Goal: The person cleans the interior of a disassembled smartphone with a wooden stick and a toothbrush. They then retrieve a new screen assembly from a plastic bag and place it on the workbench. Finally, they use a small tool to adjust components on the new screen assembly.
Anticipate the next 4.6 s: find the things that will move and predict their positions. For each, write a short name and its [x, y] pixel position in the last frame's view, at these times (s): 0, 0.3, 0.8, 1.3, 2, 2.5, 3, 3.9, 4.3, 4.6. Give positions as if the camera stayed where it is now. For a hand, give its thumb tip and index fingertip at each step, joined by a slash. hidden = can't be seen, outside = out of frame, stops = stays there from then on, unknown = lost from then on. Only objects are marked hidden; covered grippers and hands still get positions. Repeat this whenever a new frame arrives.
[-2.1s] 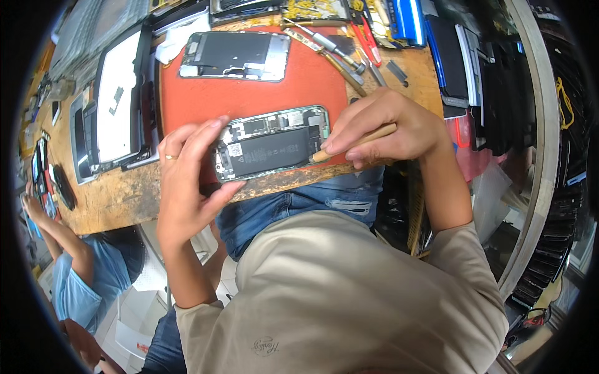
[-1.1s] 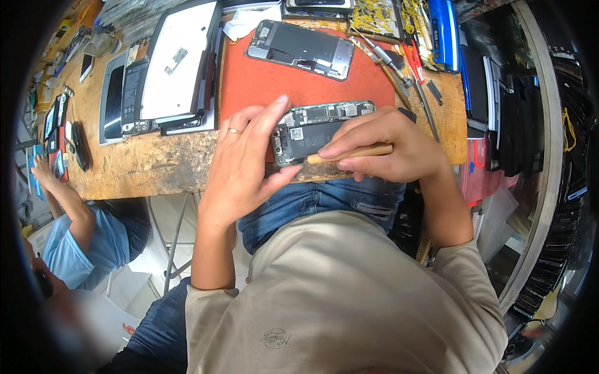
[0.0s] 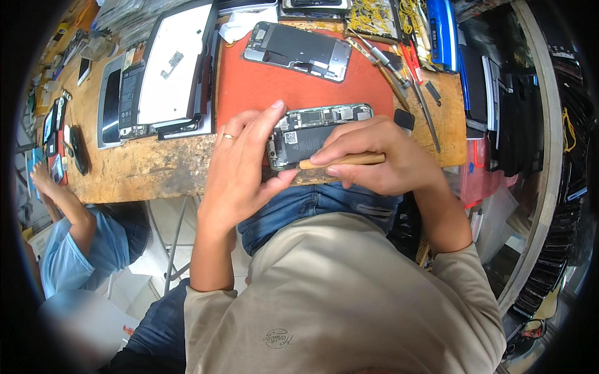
opened smartphone body with battery: [321, 137] [320, 136] [319, 135] [318, 131] [315, 129] stops
wooden-handled scraping tool: [339, 161] [329, 165] [330, 177] [306, 204] [300, 200] [298, 197] [292, 189] [284, 179] [296, 188] [301, 191]
left hand: [288, 171]/[282, 100] [286, 169]/[284, 102] [284, 171]/[273, 93] [288, 166]/[262, 90] [290, 164]/[259, 92] [286, 165]/[255, 90] [285, 165]/[249, 91] [282, 162]/[242, 89] [285, 165]/[249, 90] [286, 167]/[253, 93]
right hand: [333, 171]/[311, 162] [324, 177]/[302, 165] [322, 184]/[305, 173] [302, 199]/[296, 185] [297, 202]/[289, 181] [295, 197]/[285, 175] [294, 194]/[284, 173] [289, 191]/[278, 165] [300, 200]/[285, 179] [311, 205]/[297, 187]

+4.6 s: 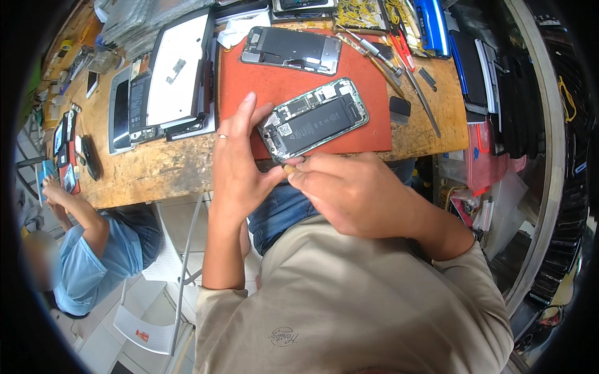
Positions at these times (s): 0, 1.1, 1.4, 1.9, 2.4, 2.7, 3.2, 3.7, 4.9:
wooden-handled scraping tool: [302, 181] [424, 115] [414, 119] [343, 156] [345, 150] [341, 147] [336, 143] [343, 138] [347, 137]
left hand: [290, 162]/[251, 91] [218, 162]/[216, 163] [232, 162]/[228, 163] [280, 178]/[241, 123] [279, 177]/[241, 120] [275, 178]/[240, 119] [274, 177]/[238, 118] unknown
right hand: [314, 196]/[298, 178] [415, 120]/[414, 96] [408, 123]/[406, 101] [335, 164]/[323, 154] [338, 158]/[324, 151] [331, 155]/[319, 148] [325, 156]/[315, 146] [334, 148]/[323, 142] [341, 146]/[327, 139]

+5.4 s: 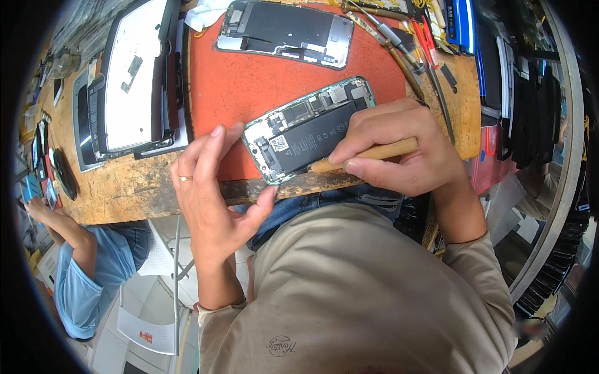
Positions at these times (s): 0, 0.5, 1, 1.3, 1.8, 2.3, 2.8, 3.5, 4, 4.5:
wooden-handled scraping tool: [359, 157] [369, 152] [360, 158] [358, 159] [358, 157] [348, 164] [345, 166] [334, 162] stops
right hand: [349, 165]/[335, 161] [361, 161]/[347, 156] [351, 166]/[338, 161] [349, 167]/[335, 163] [348, 168]/[335, 162] [341, 171]/[326, 167] [340, 172]/[324, 167] [323, 174]/[310, 168] [328, 167]/[315, 161] [323, 172]/[312, 166]

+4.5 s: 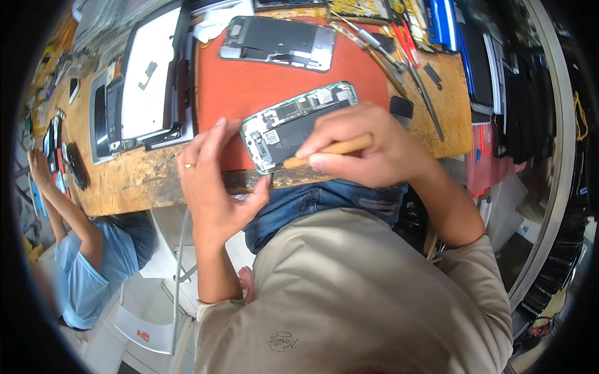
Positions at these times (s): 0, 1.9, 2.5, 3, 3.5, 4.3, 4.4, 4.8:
wooden-handled scraping tool: [325, 152] [293, 211] [295, 213] [296, 207] [298, 209] [310, 203] stops
left hand: [257, 176]/[222, 117] [261, 181]/[225, 119] [258, 178]/[238, 137] [259, 176]/[253, 164] [240, 170]/[238, 170] [244, 163]/[241, 161] [240, 160]/[241, 158] [217, 155]/[216, 157]
right hand: [312, 163]/[301, 157] [293, 210]/[289, 197] [290, 207]/[286, 191] [291, 202]/[285, 187] [289, 206]/[281, 188] [295, 197]/[292, 184] stops

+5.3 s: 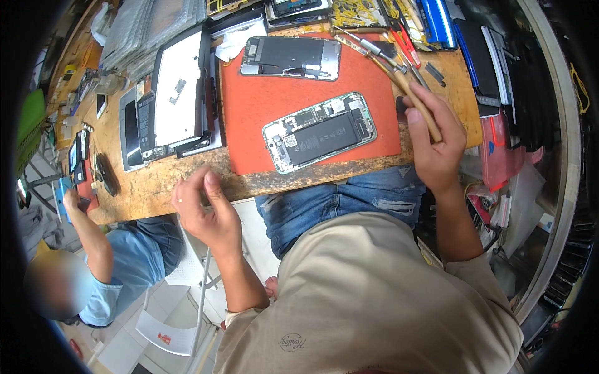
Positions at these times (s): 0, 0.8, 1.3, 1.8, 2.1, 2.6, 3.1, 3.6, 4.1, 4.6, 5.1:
wooden-handled scraping tool: [418, 105] [409, 90] stops
orange and white toothbrush: hidden hidden hidden [267, 125] [249, 139] [114, 85] [106, 82] [104, 79] [98, 85] [88, 70] [316, 63]
small glass pump bottle: hidden [92, 93] [92, 93] [92, 93] [115, 71] [114, 97] [115, 96] [116, 93] [117, 91] [114, 95] [99, 107]
right hand: [410, 113]/[407, 89] [432, 104]/[429, 100] [421, 117]/[427, 90] [299, 144]/[278, 125] [285, 149]/[257, 132] [127, 79]/[126, 77] [109, 78]/[113, 76] [110, 76]/[113, 75] [101, 80]/[104, 79] [92, 68]/[92, 65] [349, 64]/[337, 54]

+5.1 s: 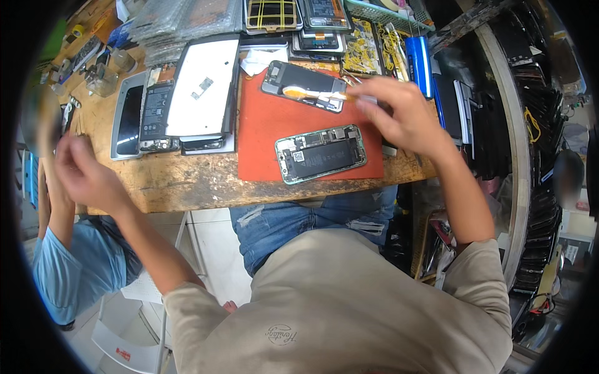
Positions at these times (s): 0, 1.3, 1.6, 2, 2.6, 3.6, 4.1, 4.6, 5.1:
orange and white toothbrush: [329, 95] [364, 124] [391, 131] [359, 148] [380, 143] [362, 173] [400, 155] [396, 165] [360, 169]
left hand: [83, 138]/[79, 134] [334, 197]/[343, 179] [333, 198]/[342, 180] [334, 199]/[342, 182] [336, 195]/[343, 180] [274, 203]/[279, 193] [197, 179]/[191, 170] [204, 174]/[201, 166] [212, 173]/[210, 165]
right hand: [356, 100]/[347, 91] [381, 127]/[376, 121] [407, 133]/[403, 128] [380, 155]/[376, 148] [401, 154]/[398, 146] [386, 179]/[379, 173] [408, 154]/[403, 149] [409, 168]/[404, 163] [373, 170]/[368, 168]

